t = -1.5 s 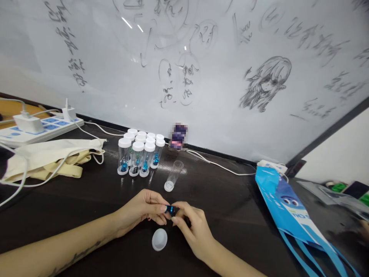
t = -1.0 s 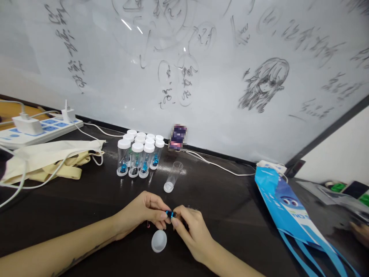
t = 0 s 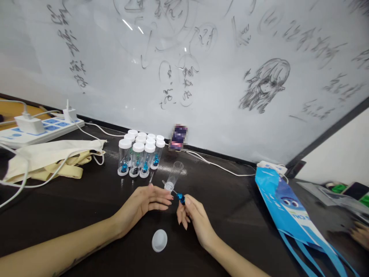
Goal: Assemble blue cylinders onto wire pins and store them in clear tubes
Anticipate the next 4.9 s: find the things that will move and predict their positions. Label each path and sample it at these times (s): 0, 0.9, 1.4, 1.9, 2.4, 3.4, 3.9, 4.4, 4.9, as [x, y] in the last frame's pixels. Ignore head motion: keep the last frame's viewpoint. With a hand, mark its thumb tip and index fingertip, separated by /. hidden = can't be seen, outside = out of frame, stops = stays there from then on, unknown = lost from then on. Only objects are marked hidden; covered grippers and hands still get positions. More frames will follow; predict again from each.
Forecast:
blue cylinder on wire pin: [181, 198] [168, 204] [170, 209] [166, 219] [197, 172] [175, 176] [171, 175] [172, 179] [169, 178]
clear plastic tube: [174, 175] [174, 175] [174, 175] [174, 175] [175, 178] [175, 174] [176, 174] [178, 177] [169, 170]
left hand: [159, 189]/[171, 195] [170, 201]/[175, 205] [173, 213]/[171, 213] [171, 191]/[170, 176] [175, 187]/[176, 176] [169, 179]/[172, 170] [170, 179]/[171, 170] [175, 182]/[175, 176] [171, 175]/[172, 173]
right hand: [185, 197]/[180, 212] [183, 203]/[183, 201] [186, 204]/[179, 209] [183, 204]/[177, 209] [222, 167]/[217, 165] [196, 172]/[190, 177] [194, 174]/[185, 186] [193, 178]/[186, 180] [155, 268]/[155, 238]

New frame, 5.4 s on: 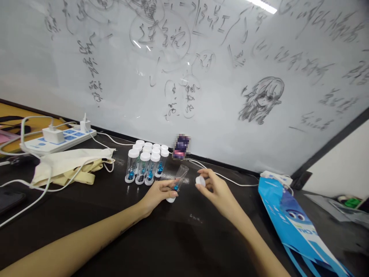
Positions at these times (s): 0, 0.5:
blue cylinder on wire pin: [176, 188] [181, 198]
clear plastic tube: [178, 183] [185, 193]
left hand: [178, 194]/[180, 179] [182, 205]/[188, 193]

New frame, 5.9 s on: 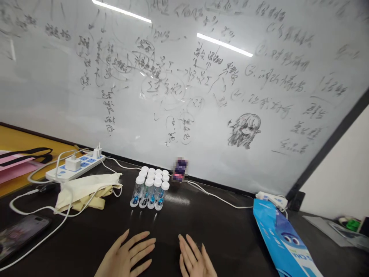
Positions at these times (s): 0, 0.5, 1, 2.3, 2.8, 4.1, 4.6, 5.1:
bunch of clear tubes: [163, 191] [163, 191] [163, 191] [166, 220] [162, 236] [153, 245] [154, 247] [162, 215]
left hand: [136, 236]/[147, 232] [130, 230]/[120, 259] [156, 252]/[153, 251] unknown
right hand: [202, 246]/[189, 238] [198, 249]/[191, 247] [175, 197]/[175, 192] [167, 215]/[169, 209] [177, 221]/[167, 226] [161, 228]/[162, 233] [173, 225]/[171, 238] [178, 225]/[175, 231]

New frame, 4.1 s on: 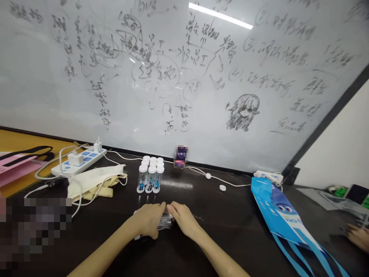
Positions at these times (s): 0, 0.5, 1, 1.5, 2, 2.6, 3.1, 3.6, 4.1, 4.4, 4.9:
bunch of clear tubes: [161, 222] [163, 223] [168, 197] [171, 198] [170, 208] [163, 205] [171, 204] [179, 210] [176, 201] [171, 198] [163, 195]
blue cylinder on wire pin: hidden hidden hidden hidden hidden [175, 214] [181, 209] hidden hidden hidden [174, 204]
left hand: [154, 236]/[164, 213] [155, 236]/[167, 216] [177, 212]/[183, 213] [168, 203]/[178, 197] [168, 217]/[176, 206] [155, 210]/[167, 199] [164, 206]/[175, 198] [169, 211]/[180, 206] [176, 201]/[184, 198] [166, 200]/[177, 197] [155, 192]/[166, 191]
right hand: [167, 207]/[169, 212] [178, 205]/[177, 215] [183, 204]/[180, 210] [186, 205]/[182, 209] [175, 219]/[168, 212] [184, 210]/[184, 217] [184, 205]/[179, 203] [184, 224]/[174, 205] [189, 207]/[180, 208] [186, 206]/[186, 213] [182, 211]/[180, 211]

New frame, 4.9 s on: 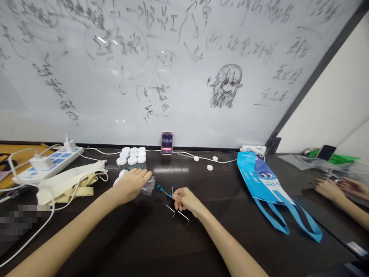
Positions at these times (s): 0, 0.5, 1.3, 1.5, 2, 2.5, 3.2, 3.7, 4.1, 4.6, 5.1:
bunch of clear tubes: [141, 185] [155, 192] [140, 179] [156, 179] [203, 162] [225, 168] stops
bunch of clear tubes: [142, 162] [142, 162] [142, 162] [142, 162] [142, 162] [142, 162] [144, 165] [157, 166] [164, 169] [165, 169] [157, 175]
blue cylinder on wire pin: [161, 189] [177, 192] stops
left hand: [137, 183]/[150, 179] [155, 190]/[167, 186] [146, 178]/[155, 178] [158, 180]/[163, 169] [162, 168]/[160, 155] [134, 164]/[134, 157] [143, 174]/[145, 156] [153, 164]/[151, 153] [163, 162]/[164, 155] [170, 182]/[170, 155] [165, 178]/[168, 174]
right hand: [169, 195]/[168, 195] [162, 201]/[158, 193] [167, 198]/[170, 194] [159, 202]/[169, 177] [197, 168]/[208, 158] [195, 157]/[199, 149] [147, 158]/[148, 152] [161, 156]/[163, 152] [168, 160]/[170, 159] [165, 161]/[166, 160] [164, 162]/[164, 167]

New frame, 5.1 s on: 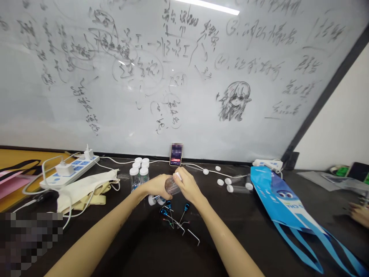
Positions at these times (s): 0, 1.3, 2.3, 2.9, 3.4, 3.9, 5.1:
bunch of clear tubes: [168, 189] [162, 212] [158, 206] [157, 202] [148, 197] [153, 198] [171, 190]
left hand: [175, 192]/[177, 187] [154, 218]/[165, 207] [149, 215]/[160, 200] [149, 204]/[163, 193] [150, 194]/[159, 192] [147, 209]/[158, 191] [162, 192]/[173, 181]
right hand: [175, 175]/[175, 180] [175, 214]/[170, 212] [171, 215]/[165, 209] [175, 208]/[170, 215] [174, 219]/[170, 212] [166, 210]/[162, 206] [178, 204]/[183, 184]

